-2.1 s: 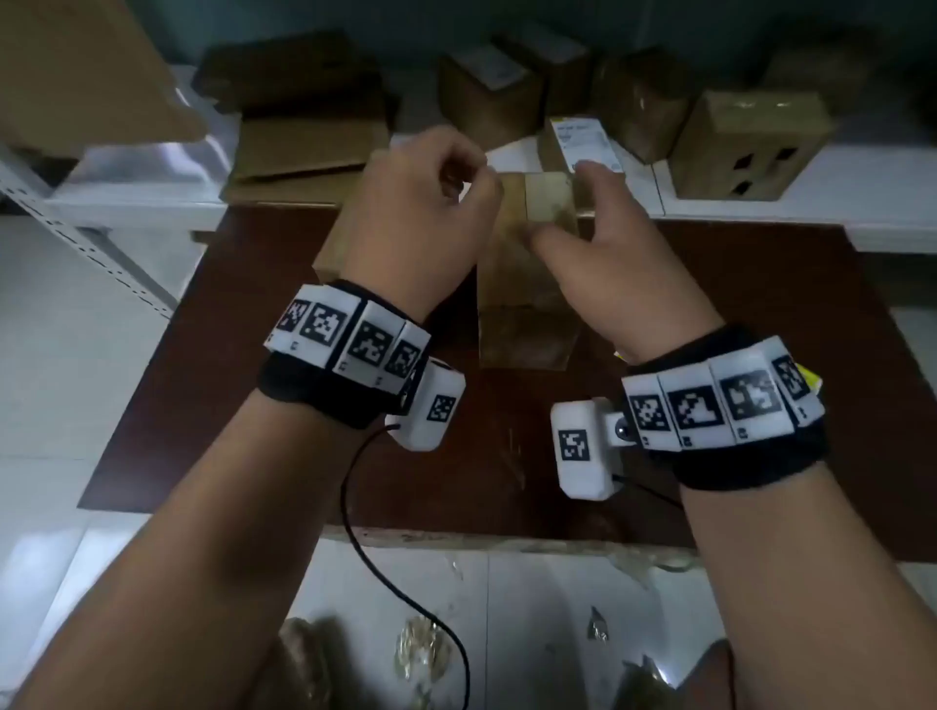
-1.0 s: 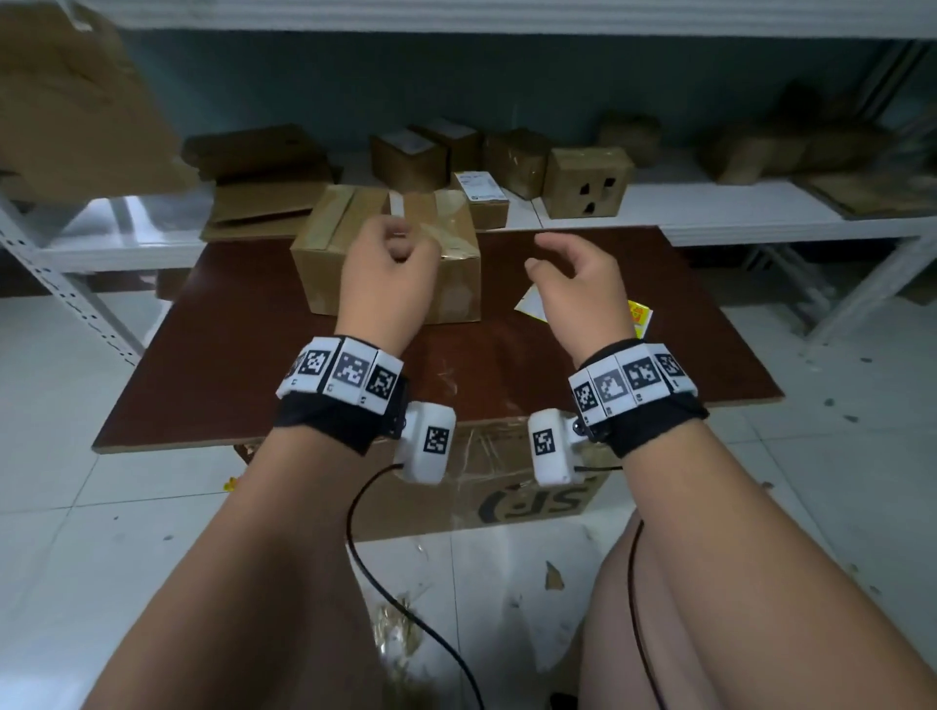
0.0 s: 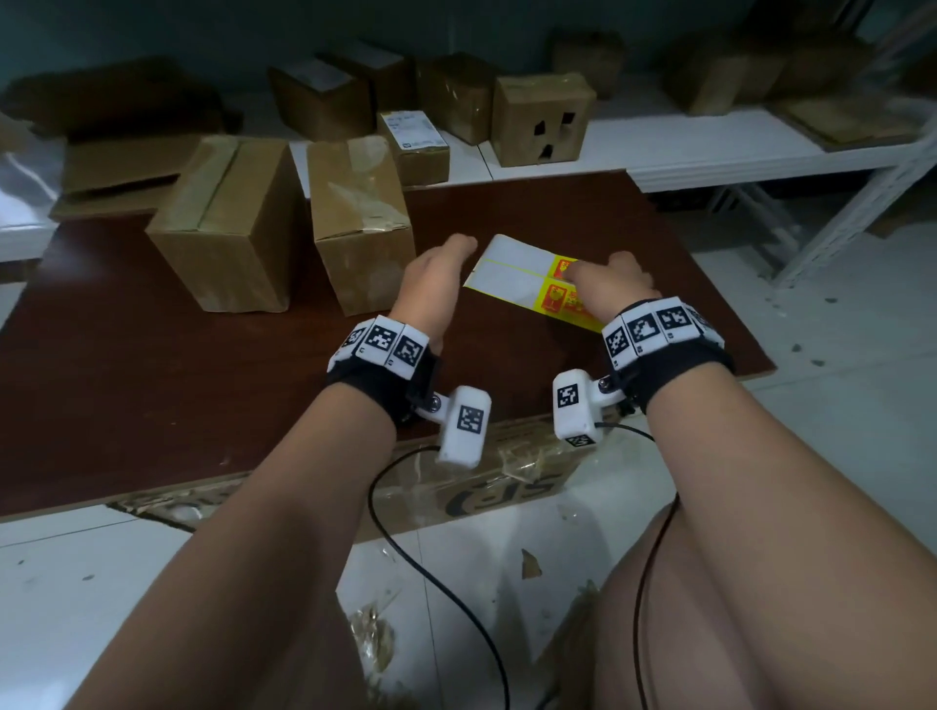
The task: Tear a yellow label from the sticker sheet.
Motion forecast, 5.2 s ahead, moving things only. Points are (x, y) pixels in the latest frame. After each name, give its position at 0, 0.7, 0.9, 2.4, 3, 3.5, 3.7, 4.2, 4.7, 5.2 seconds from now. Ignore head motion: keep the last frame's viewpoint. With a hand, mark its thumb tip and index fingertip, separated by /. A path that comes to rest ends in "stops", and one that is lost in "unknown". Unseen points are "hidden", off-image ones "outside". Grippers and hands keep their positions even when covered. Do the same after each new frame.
sticker sheet with white backing: (533, 280) (531, 263) (521, 269) hidden hidden outside hidden hidden hidden hidden
yellow fragile label: (561, 302) (524, 282) (512, 281) (374, 277) (285, 295) (296, 316) (294, 263) (261, 226) (269, 235) (278, 221)
left hand: (474, 239)/(479, 251) (485, 239)/(481, 253) (493, 253)/(476, 257) (297, 236)/(293, 216) (258, 229)/(230, 216) (259, 229)/(199, 226) (248, 232)/(48, 173) (256, 271)/(226, 229) (235, 269)/(203, 235) (266, 276)/(269, 259)
right hand: (571, 270)/(609, 266) (537, 278)/(541, 287) (529, 280)/(528, 284) (410, 237)/(427, 231) (316, 257)/(315, 257) (341, 296)/(345, 294) (358, 264)/(369, 263) (314, 274)/(327, 249) (283, 303)/(290, 268) (292, 290)/(305, 256)

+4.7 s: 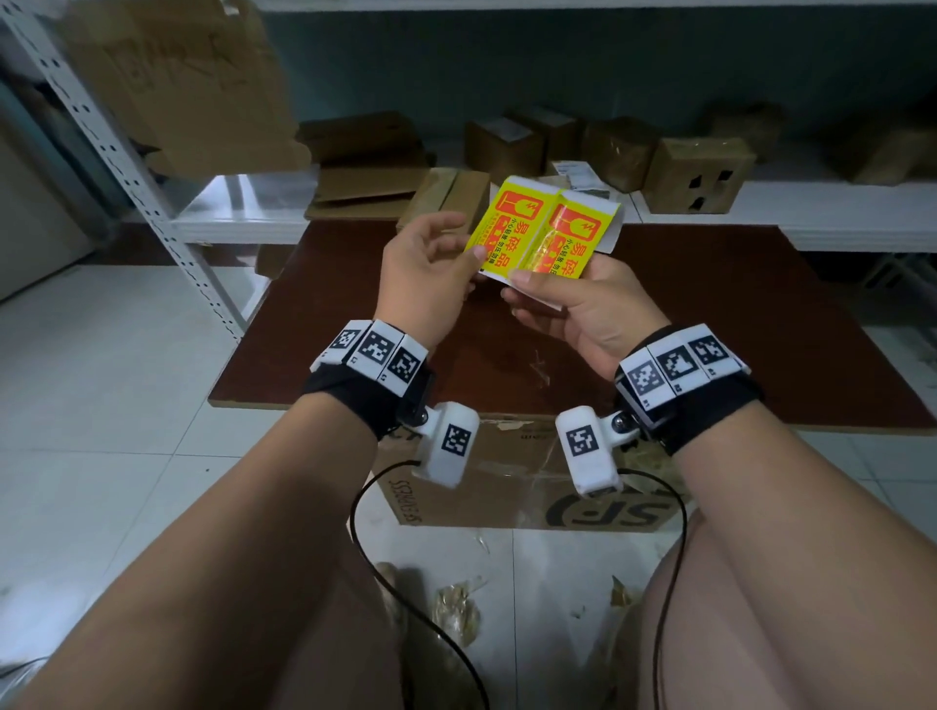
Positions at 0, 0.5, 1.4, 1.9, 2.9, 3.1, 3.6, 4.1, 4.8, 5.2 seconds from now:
sticker sheet with white backing: (550, 230) (565, 226) (597, 204) (598, 191) (589, 202) (587, 198) (574, 207) (555, 208) (552, 224) (547, 230)
yellow fragile label: (511, 230) (524, 220) hidden hidden hidden hidden (535, 237) (520, 237) (513, 235) (509, 241)
left hand: (478, 252)/(462, 226) (505, 257)/(512, 245) (518, 264)/(524, 264) (516, 260)/(523, 266) (509, 260)/(517, 266) (511, 258)/(520, 265) (504, 261)/(515, 266) (504, 262)/(515, 271) (502, 255)/(507, 267) (496, 251)/(502, 262)
right hand: (515, 276)/(519, 255) (523, 269)/(527, 249) (533, 268)/(542, 252) (534, 263)/(539, 247) (527, 271)/(537, 249) (527, 273)/(537, 248) (527, 275)/(534, 249) (528, 271)/(531, 253) (534, 274)/(538, 254) (536, 269)/(542, 244)

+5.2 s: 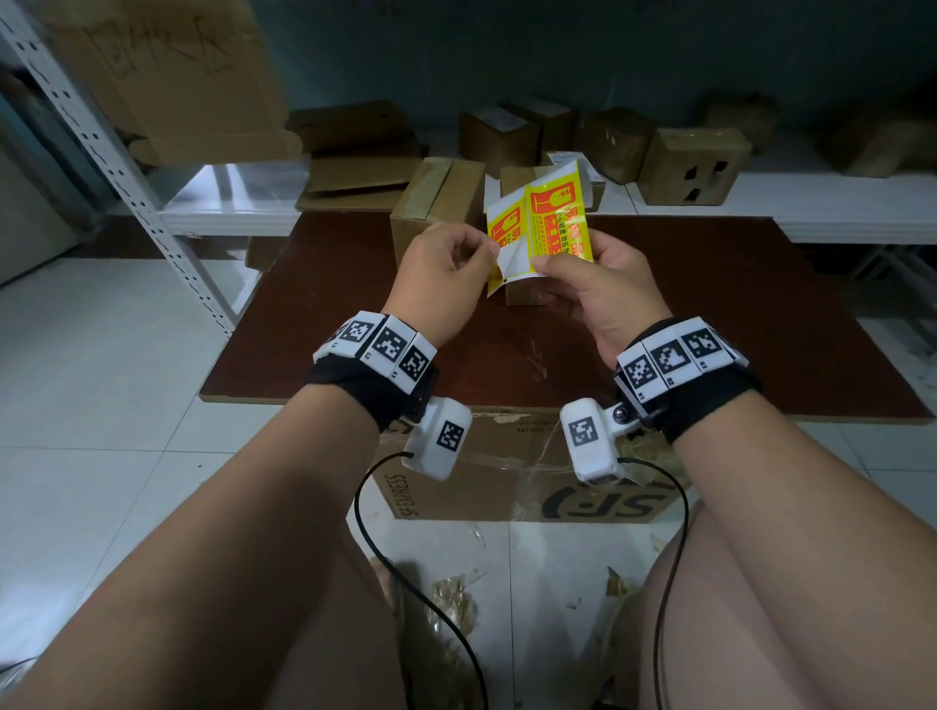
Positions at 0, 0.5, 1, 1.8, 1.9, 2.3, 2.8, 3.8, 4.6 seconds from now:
sticker sheet with white backing: (545, 220) (541, 223) (543, 222) (546, 232) (546, 233) (546, 234) (549, 235) (560, 245) (571, 251)
yellow fragile label: (507, 231) (501, 235) (501, 230) (498, 256) (499, 256) (499, 258) (500, 260) stops
left hand: (493, 241)/(499, 252) (486, 236)/(493, 248) (485, 235)/(493, 248) (478, 235)/(486, 247) (475, 236)/(485, 247) (478, 236)/(486, 248) (475, 237)/(485, 248) stops
right hand: (534, 260)/(539, 234) (541, 258)/(546, 233) (548, 257)/(553, 236) (560, 258)/(566, 248) (560, 258)/(566, 248) (561, 261)/(569, 248) (569, 258)/(576, 247) (584, 263)/(591, 249) (603, 272)/(604, 252)

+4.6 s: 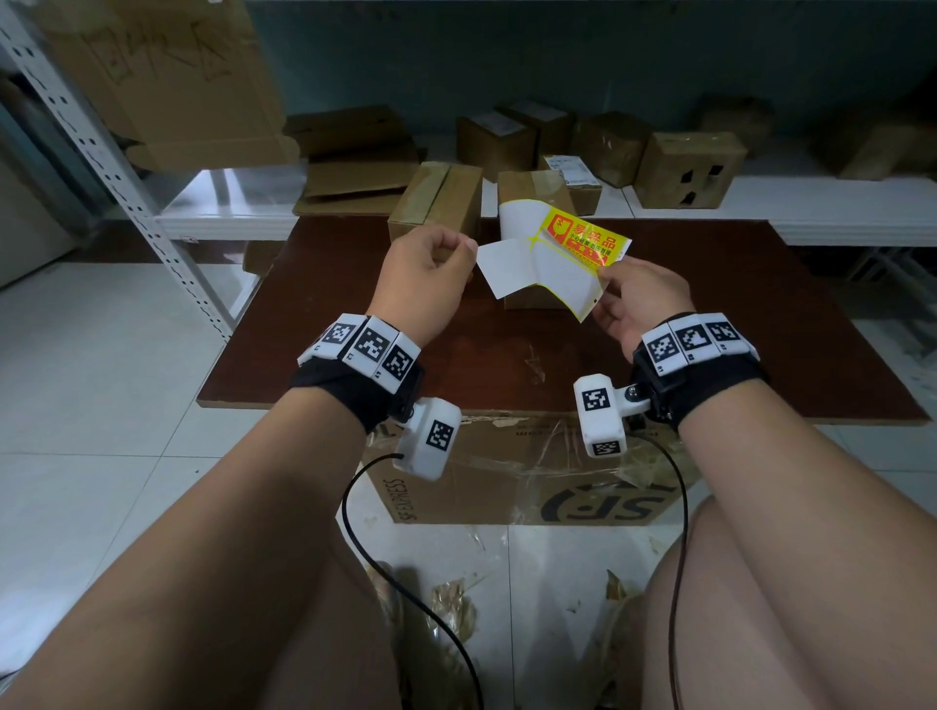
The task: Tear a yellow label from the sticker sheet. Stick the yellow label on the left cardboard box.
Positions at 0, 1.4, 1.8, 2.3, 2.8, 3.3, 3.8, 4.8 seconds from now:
sticker sheet with white backing: (568, 255) (512, 331) stops
yellow fragile label: (505, 266) (462, 250) (473, 277) (508, 218) (524, 197) (522, 187) (493, 196) (434, 205)
taped brown cardboard box: (435, 203) (435, 203) (435, 203) (435, 203) (436, 205) (407, 275) (452, 324) (450, 321)
left hand: (468, 239)/(478, 251) (436, 233)/(448, 248) (459, 240)/(465, 259) (433, 238)/(434, 241) (464, 239)/(412, 203) (442, 304)/(383, 266) (434, 311)/(409, 300) (388, 226)/(387, 223)
right hand: (600, 275)/(602, 256) (505, 276)/(515, 254) (491, 273)/(492, 268) (541, 234)/(548, 229) (548, 228)/(558, 220) (546, 219)/(546, 217) (513, 229)/(514, 228) (478, 209)/(478, 211)

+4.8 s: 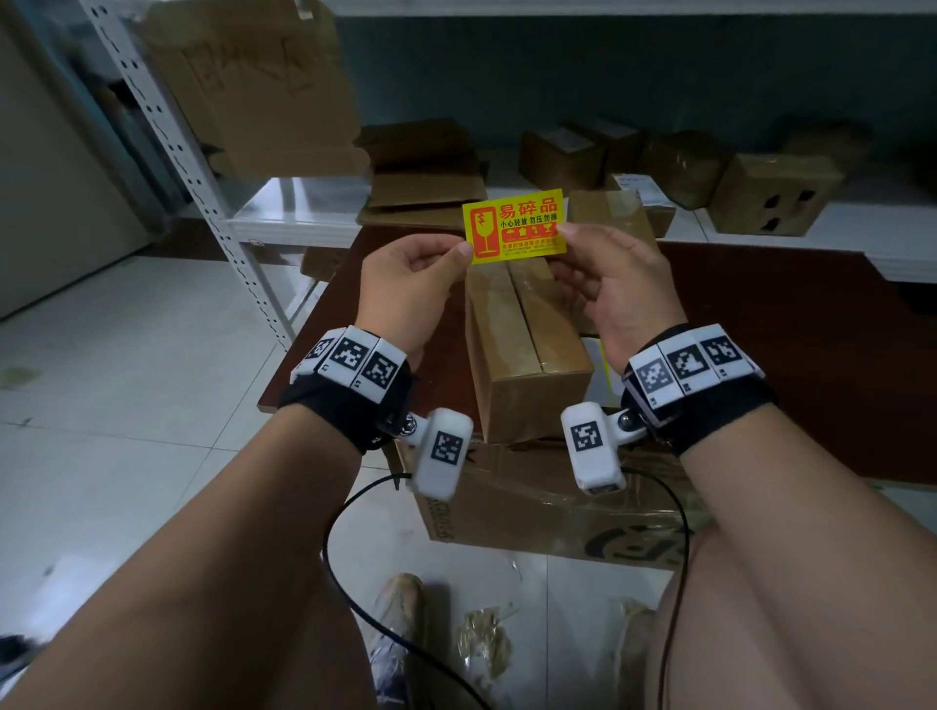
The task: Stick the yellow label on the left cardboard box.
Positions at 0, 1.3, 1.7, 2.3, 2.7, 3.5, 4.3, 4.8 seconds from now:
yellow fragile label: (515, 227) (522, 236) (516, 240) (511, 260) (513, 263) (512, 270) (510, 277) (510, 278)
left hand: (465, 246)/(464, 243) (478, 251)/(480, 258) (473, 255)/(478, 270) (473, 262)/(461, 270) (480, 274)/(470, 274) (477, 281)/(466, 285) (477, 288)/(465, 287) (483, 289)/(470, 289)
right hand: (563, 233)/(561, 235) (562, 240)/(566, 243) (558, 239)/(561, 247) (540, 254)/(551, 261) (548, 258)/(546, 265) (542, 266)/(548, 268) (543, 278)/(550, 272) (542, 280)/(549, 276)

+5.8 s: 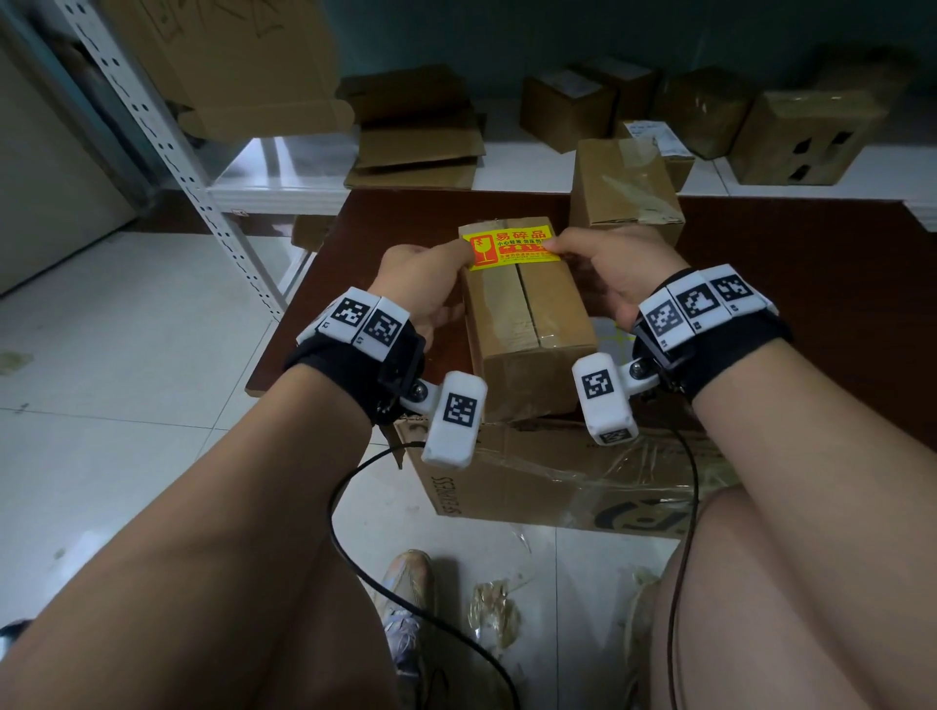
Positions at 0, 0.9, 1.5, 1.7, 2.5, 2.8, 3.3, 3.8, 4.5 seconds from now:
yellow fragile label: (509, 246) (536, 290) (565, 275) (568, 280) (550, 259) (542, 258) (536, 265) (536, 269) (593, 270)
taped brown cardboard box: (527, 322) (533, 361) (568, 339) (570, 346) (557, 320) (550, 315) (542, 324) (534, 328) (591, 327)
left hand: (484, 252)/(466, 257) (454, 284)/(483, 264) (478, 234)/(495, 266) (481, 247)/(495, 265) (531, 244)/(484, 238) (524, 253)/(478, 232) (513, 249)/(477, 226) (484, 225)/(482, 220) (527, 304)/(525, 248)
right hand: (535, 249)/(547, 253) (533, 282)/(575, 236) (541, 289)/(604, 224) (549, 290)/(587, 233) (555, 243)/(565, 224) (556, 235)/(582, 203) (578, 226)/(588, 204) (541, 269)/(597, 225) (594, 234)/(634, 217)

